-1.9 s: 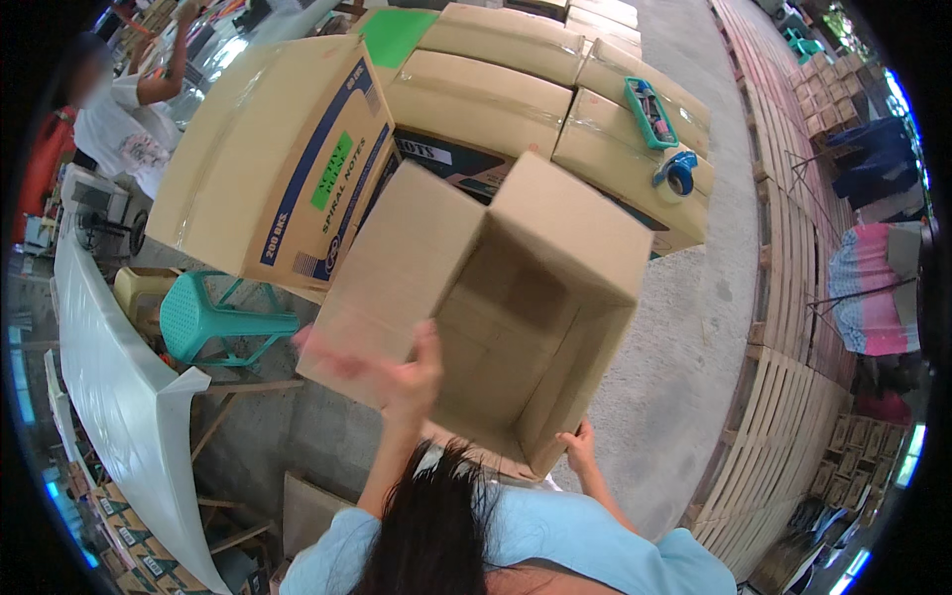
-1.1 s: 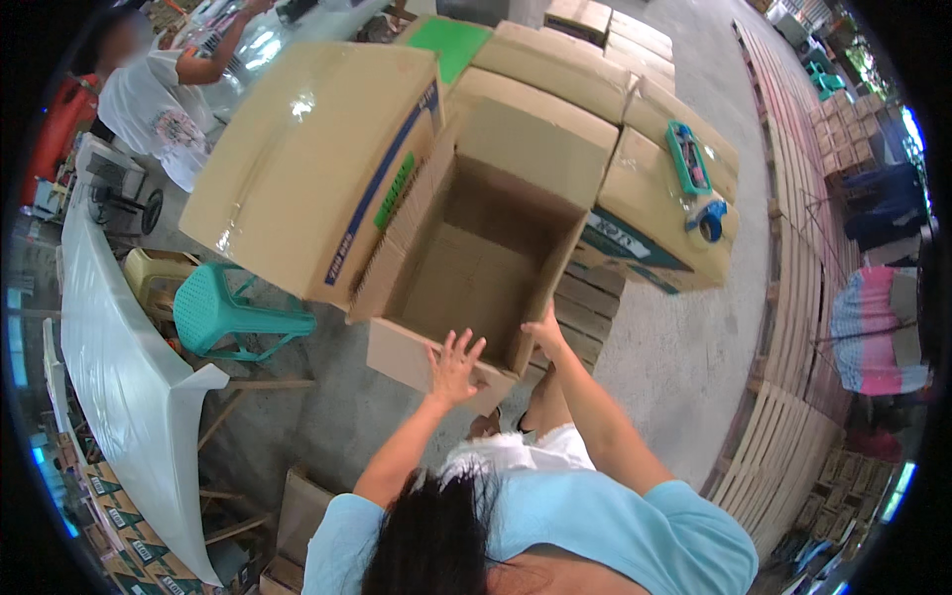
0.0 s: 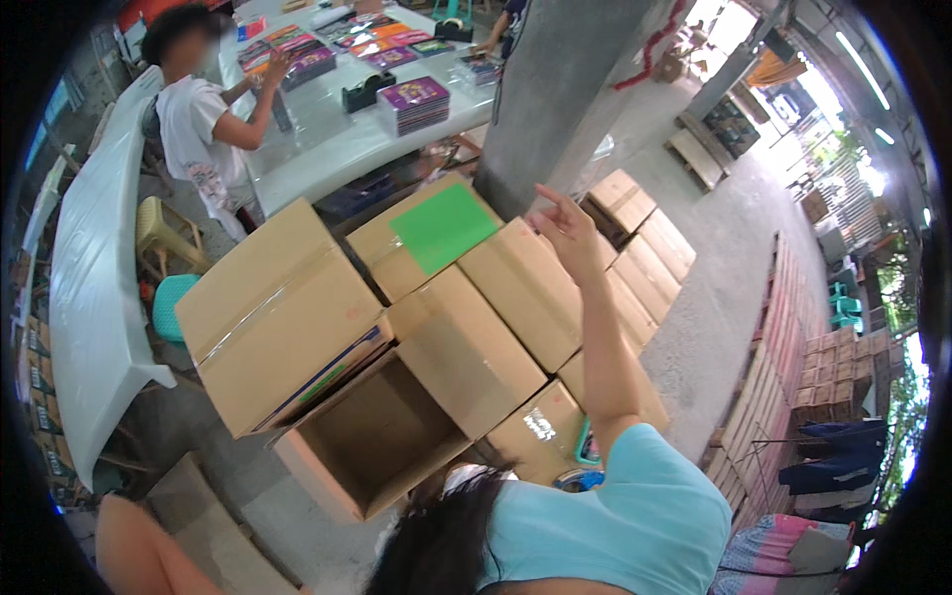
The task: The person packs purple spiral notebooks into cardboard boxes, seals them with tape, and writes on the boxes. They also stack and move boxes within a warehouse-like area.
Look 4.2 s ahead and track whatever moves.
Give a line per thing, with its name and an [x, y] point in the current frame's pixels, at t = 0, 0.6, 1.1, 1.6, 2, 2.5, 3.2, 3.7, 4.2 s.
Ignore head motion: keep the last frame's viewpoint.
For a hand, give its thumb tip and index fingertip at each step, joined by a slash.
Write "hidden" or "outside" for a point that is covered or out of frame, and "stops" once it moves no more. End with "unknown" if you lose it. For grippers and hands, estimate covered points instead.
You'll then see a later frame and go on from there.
pack of purple spiral notebooks: [414, 95] [414, 95] [414, 95] [414, 95] [431, 97] [417, 103] [487, 267] [459, 489] [395, 496]
right hand: [542, 231]/[544, 205] [451, 303]/[456, 287] [466, 228]/[492, 213] [441, 197]/[445, 200] [424, 117]/[447, 146] [407, 131]/[428, 149] [513, 304]/[475, 294] [505, 446]/[497, 429] [439, 488]/[445, 451]

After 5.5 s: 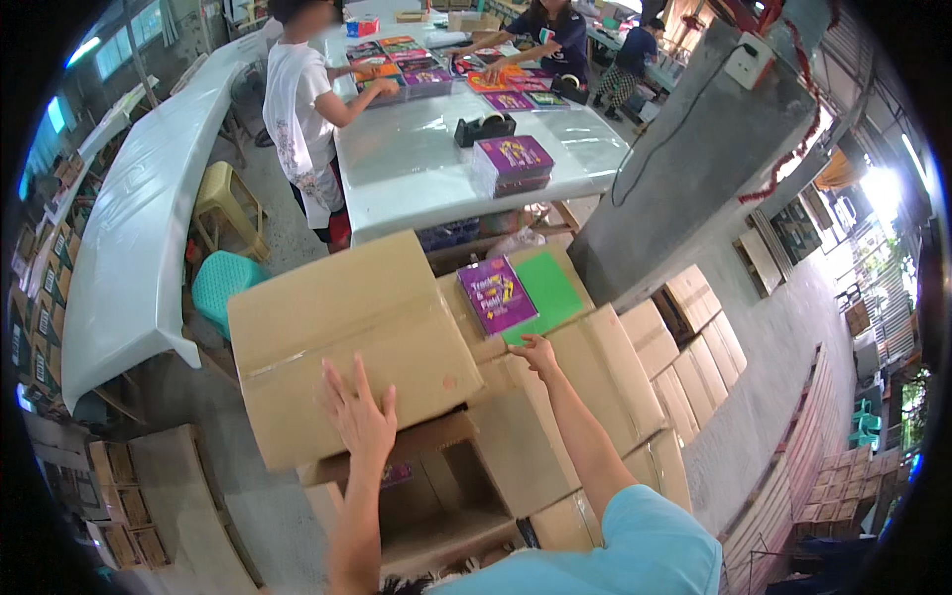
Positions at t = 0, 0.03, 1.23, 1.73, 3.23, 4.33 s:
pack of purple spiral notebooks: [497, 295] [497, 295] [541, 368] [446, 496] hidden hidden
left hand: [387, 391]/[351, 358] [386, 392]/[351, 359] [389, 386]/[357, 355] [322, 524]/[290, 515] [409, 273]/[390, 240] unknown
right hand: [509, 348]/[525, 335] [508, 339]/[530, 325] [560, 393]/[579, 354] [466, 479]/[466, 460] [511, 183]/[517, 204] [508, 167]/[529, 205]

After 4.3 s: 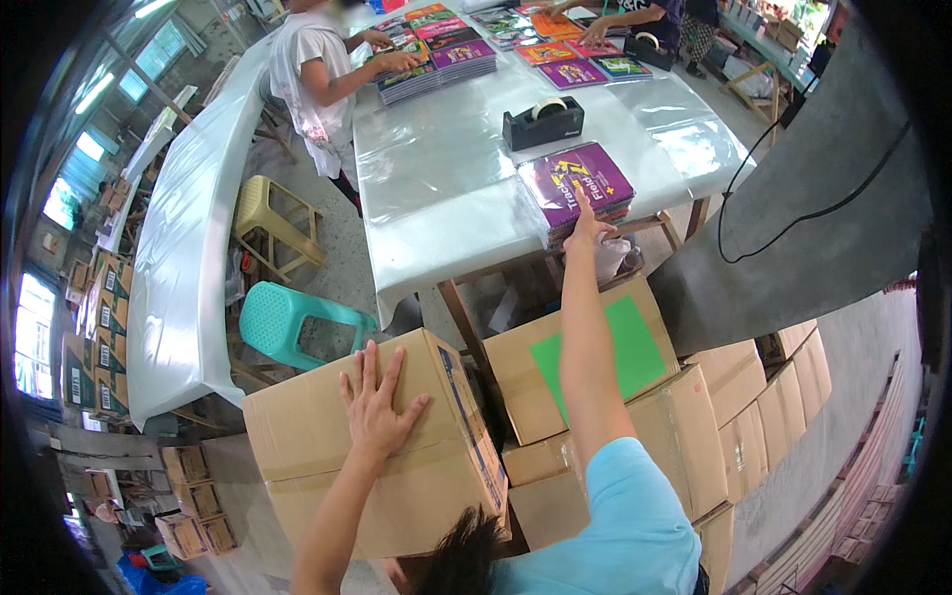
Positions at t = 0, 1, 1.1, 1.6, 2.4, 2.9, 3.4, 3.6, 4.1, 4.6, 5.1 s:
open cardboard box: [528, 524] [528, 524] [528, 524] [528, 524] [528, 524] [528, 524] [528, 524] [528, 524] [528, 524] [528, 524] [461, 554]
pack of purple spiral notebooks: [576, 181] [582, 275] [586, 320] [605, 549] outside outside [447, 541] stops
pack of purple spiral notebooks: [583, 220] [545, 252] [547, 299] [557, 516] outside outside outside outside [486, 562] [497, 537] [497, 537]
right hand: [576, 191]/[608, 235] [593, 294]/[580, 273] [587, 320]/[572, 299] [630, 539]/[605, 510] outside outside/[517, 593] [456, 557]/[464, 537] [455, 564]/[464, 547] [492, 588]/[508, 563] [507, 566]/[514, 549] [500, 586]/[513, 576]

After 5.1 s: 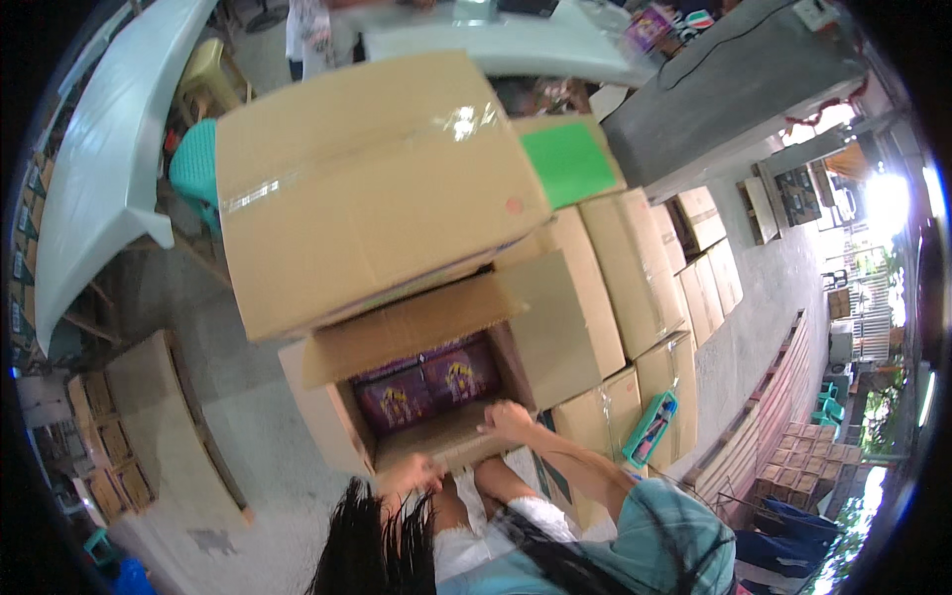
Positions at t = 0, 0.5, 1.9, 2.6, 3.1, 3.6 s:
open cardboard box: [434, 384] [424, 369] [425, 356] stops
blue tape dispenser: [617, 484] [617, 484] [617, 484] [611, 479] [633, 489] [643, 450]
left hand: [444, 467]/[435, 471] [457, 463]/[432, 451] [424, 437]/[413, 427] [364, 480]/[357, 474] [448, 400]/[442, 382] [440, 410]/[424, 399]
right hand: [480, 432]/[491, 419] [528, 432]/[531, 416] unknown

